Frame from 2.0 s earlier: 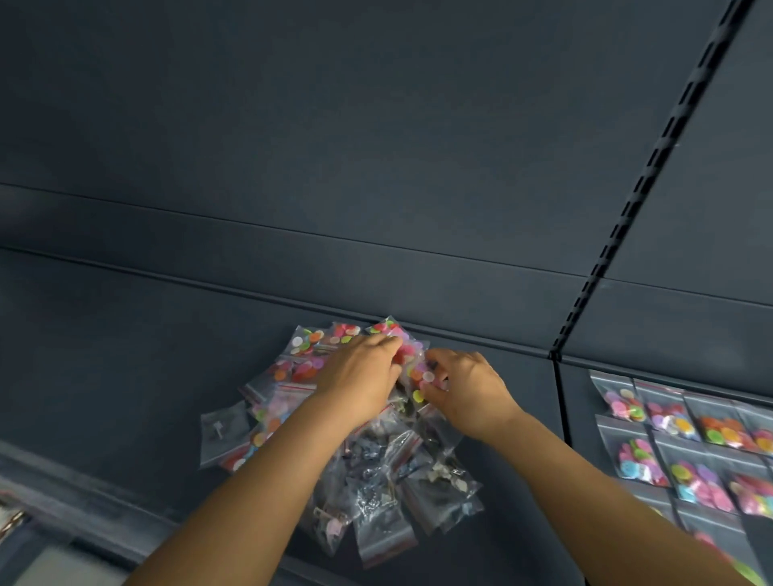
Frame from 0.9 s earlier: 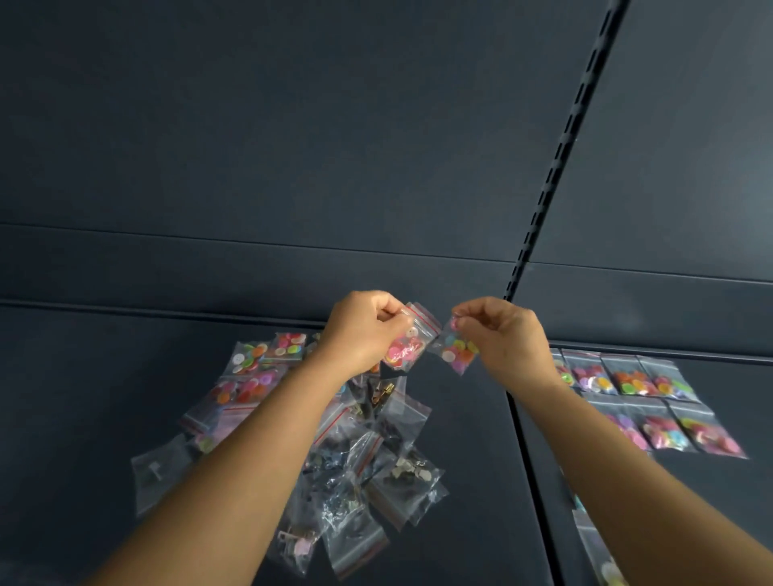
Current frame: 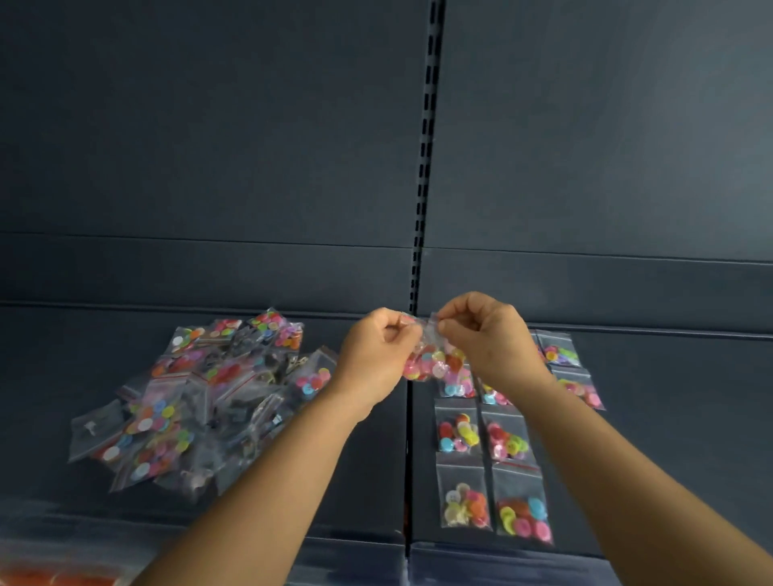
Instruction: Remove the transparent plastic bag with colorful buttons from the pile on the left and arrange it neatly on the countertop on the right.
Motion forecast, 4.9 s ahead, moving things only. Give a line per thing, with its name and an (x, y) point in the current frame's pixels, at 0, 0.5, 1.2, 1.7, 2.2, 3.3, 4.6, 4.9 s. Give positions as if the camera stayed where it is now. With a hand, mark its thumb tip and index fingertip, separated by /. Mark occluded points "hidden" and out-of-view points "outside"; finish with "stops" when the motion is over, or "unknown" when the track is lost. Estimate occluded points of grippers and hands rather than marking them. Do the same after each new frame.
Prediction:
clear bag of mostly pink buttons: (419, 358) (540, 381) (563, 432) (561, 439) (564, 441) (552, 439) stops
clear bag of pink, orange and white buttons: (446, 353) (564, 382) (595, 445) (593, 442) (596, 440) hidden hidden (596, 437)
clear bag of orange and pink buttons: (284, 335) (284, 335) (284, 335) (284, 335) (284, 335) (284, 335) (303, 343) (327, 317)
clear bag of pink, red and blue buttons: (314, 377) (314, 377) (314, 377) (314, 377) (314, 377) (314, 377) (324, 375) (335, 336)
left hand: (417, 324)/(417, 326) (552, 362)/(539, 357) (554, 397)/(546, 383) (562, 434)/(557, 418) (570, 439)/(559, 427) (530, 412)/(511, 358) (295, 324)/(310, 315) (322, 303)/(317, 297)
right hand: (441, 323)/(439, 322) (566, 357)/(569, 371) (621, 419)/(606, 409) (593, 442)/(586, 439) (589, 436)/(585, 437) (529, 404)/(520, 367) (330, 339)/(325, 343) (339, 311)/(340, 308)

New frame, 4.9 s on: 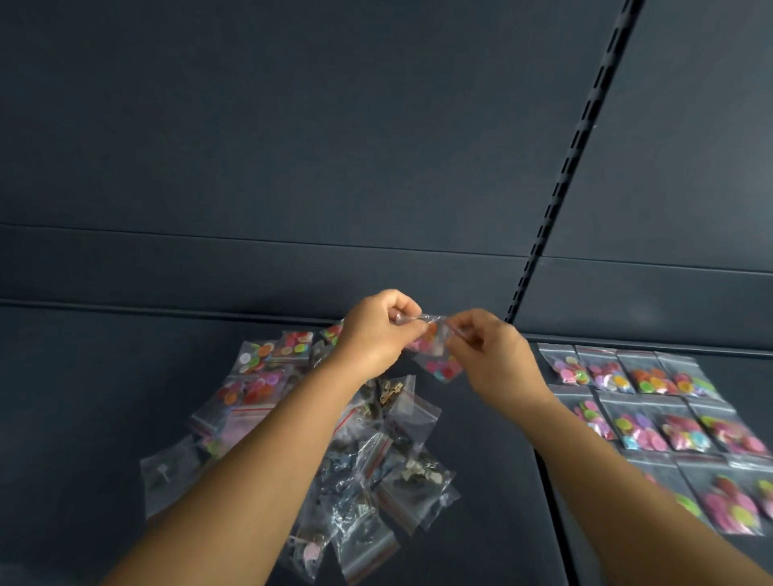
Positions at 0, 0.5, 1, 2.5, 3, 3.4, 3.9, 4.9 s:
clear bag of orange and pink buttons: (424, 336) (555, 345) (744, 405) outside outside outside (762, 585) (762, 585)
clear bag of pink, red and blue buttons: (443, 362) (587, 367) outside outside outside outside hidden hidden
left hand: (425, 322)/(419, 314) (535, 333)/(537, 337) (732, 392)/(721, 400) outside outside outside (769, 538)/(725, 448) (307, 352)/(299, 320)
right hand: (447, 333)/(447, 328) (590, 326)/(585, 344) outside outside outside outside (767, 540)/(733, 450) (360, 365)/(357, 326)

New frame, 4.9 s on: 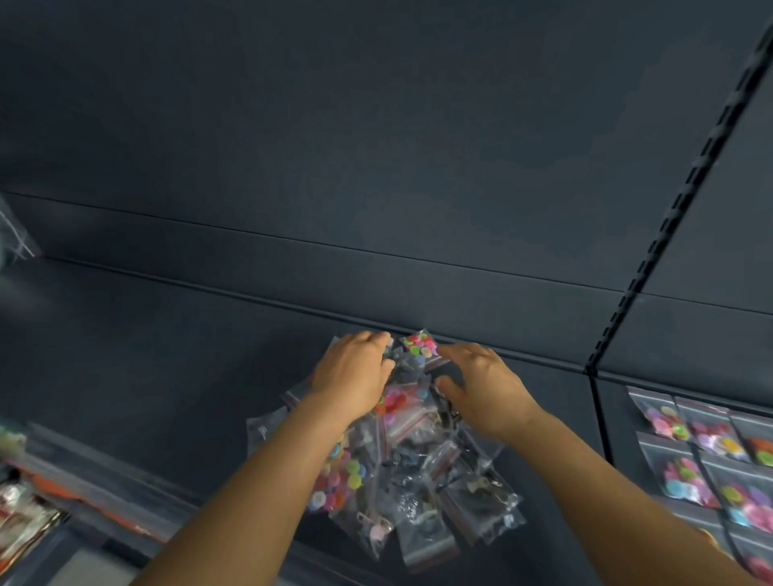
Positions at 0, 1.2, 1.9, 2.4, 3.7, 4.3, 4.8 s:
clear bag of red, pink and white buttons: hidden (443, 332) outside outside outside outside outside
clear bag of green and pink buttons: (420, 347) (482, 333) outside outside outside outside outside
left hand: (391, 354)/(386, 324) (441, 332)/(443, 298) outside outside outside outside outside
right hand: (438, 374)/(438, 338) (493, 324)/(489, 319) outside outside outside outside outside

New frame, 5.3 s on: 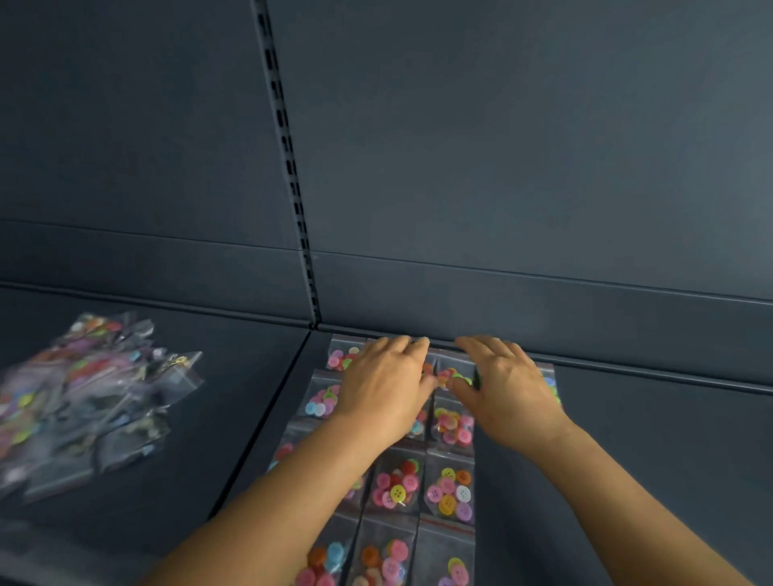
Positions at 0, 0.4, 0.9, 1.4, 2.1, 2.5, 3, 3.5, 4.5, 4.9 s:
clear bag of white, green and orange buttons: (94, 325) (94, 325) (94, 325) (94, 325) (85, 325) (65, 294) (175, 288) (387, 356) (511, 436) (510, 433)
clear bag of blue, red and green buttons: hidden (59, 336) (59, 336) (59, 336) (96, 317) (83, 288) (173, 298) (424, 358) (550, 442) (543, 441)
left hand: (440, 362)/(427, 319) (255, 354)/(248, 309) (81, 346)/(83, 310) (61, 329)/(67, 308) (80, 324)/(71, 322) (73, 292)/(73, 288) (182, 292)/(180, 289) (377, 331)/(383, 335) (516, 430)/(513, 403) (510, 435)/(509, 424)
right hand: (446, 373)/(456, 330) (267, 364)/(286, 312) (106, 351)/(130, 311) (93, 329)/(114, 316) (125, 324)/(128, 323) (113, 283)/(103, 282) (168, 292)/(187, 286) (425, 338)/(406, 353) (555, 435)/(545, 412) (543, 442)/(535, 443)

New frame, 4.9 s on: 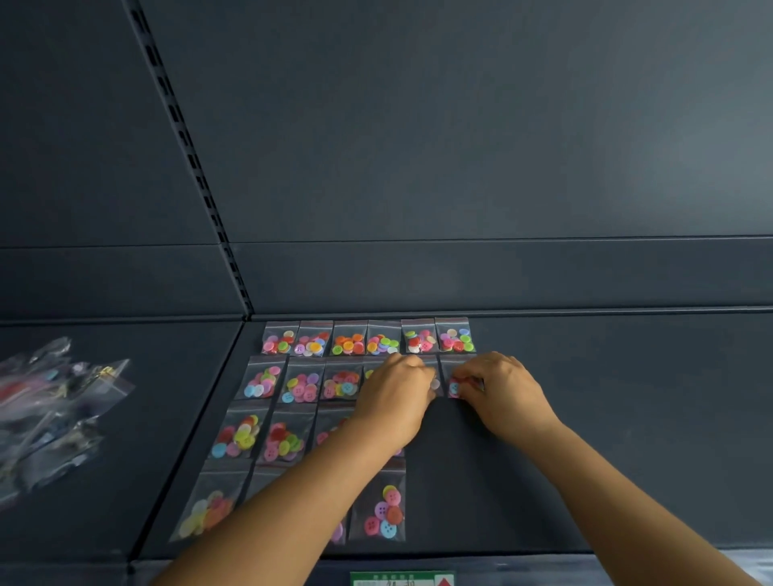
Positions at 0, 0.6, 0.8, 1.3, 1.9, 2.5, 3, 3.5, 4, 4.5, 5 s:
clear bag of blue, yellow and pink buttons: outside outside outside outside outside outside outside (58, 398) (266, 384) (425, 411) (437, 439)
clear bag of red and pink buttons: (2, 391) (2, 391) (2, 391) (2, 391) (2, 391) (7, 387) outside (67, 377) (291, 366) (471, 400) (477, 436)
left hand: (432, 380)/(433, 372) (418, 383)/(411, 346) (364, 397)/(354, 359) (103, 431)/(97, 378) outside outside outside (54, 375)/(63, 373) (259, 361)/(270, 364) (417, 386)/(418, 391) (434, 407)/(424, 366)
right hand: (460, 380)/(454, 383) (428, 375)/(424, 352) (367, 387)/(366, 348) (111, 436)/(127, 374) outside outside/(26, 358) outside (58, 352)/(42, 341) (295, 349)/(281, 369) (484, 380)/(480, 389) (486, 416)/(490, 375)

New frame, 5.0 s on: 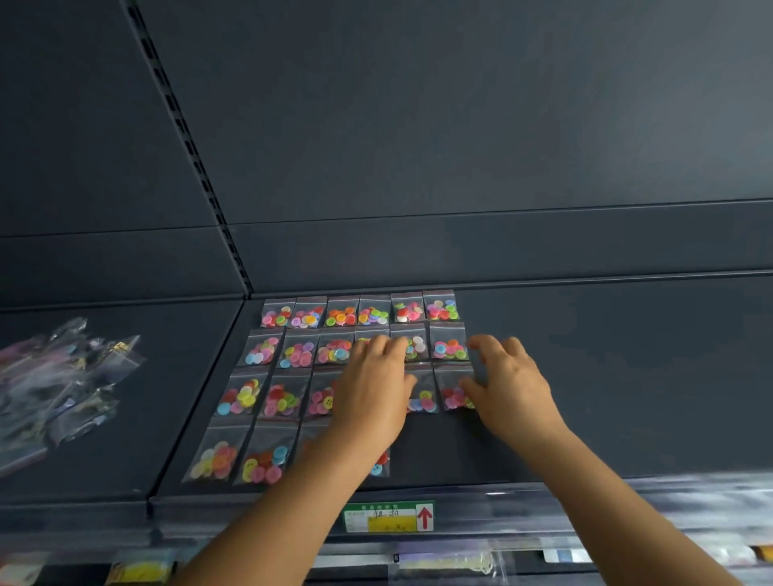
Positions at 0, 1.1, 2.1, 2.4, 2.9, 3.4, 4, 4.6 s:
clear bag of blue, yellow and pink buttons: (420, 393) hidden hidden hidden hidden hidden hidden (232, 410)
clear bag of red and pink buttons: (458, 390) hidden hidden hidden hidden hidden hidden (241, 410)
clear bag of orange and purple buttons: outside outside outside outside outside outside outside (44, 341)
clear bag of pink and purple buttons: (3, 356) (3, 356) (3, 356) (3, 356) (3, 356) (1, 357) outside (91, 329)
left hand: (416, 364)/(408, 329) (360, 375)/(351, 335) outside outside outside outside outside (57, 348)/(46, 317)
right hand: (464, 371)/(469, 335) (361, 379)/(366, 333) outside outside outside outside outside (100, 329)/(84, 334)

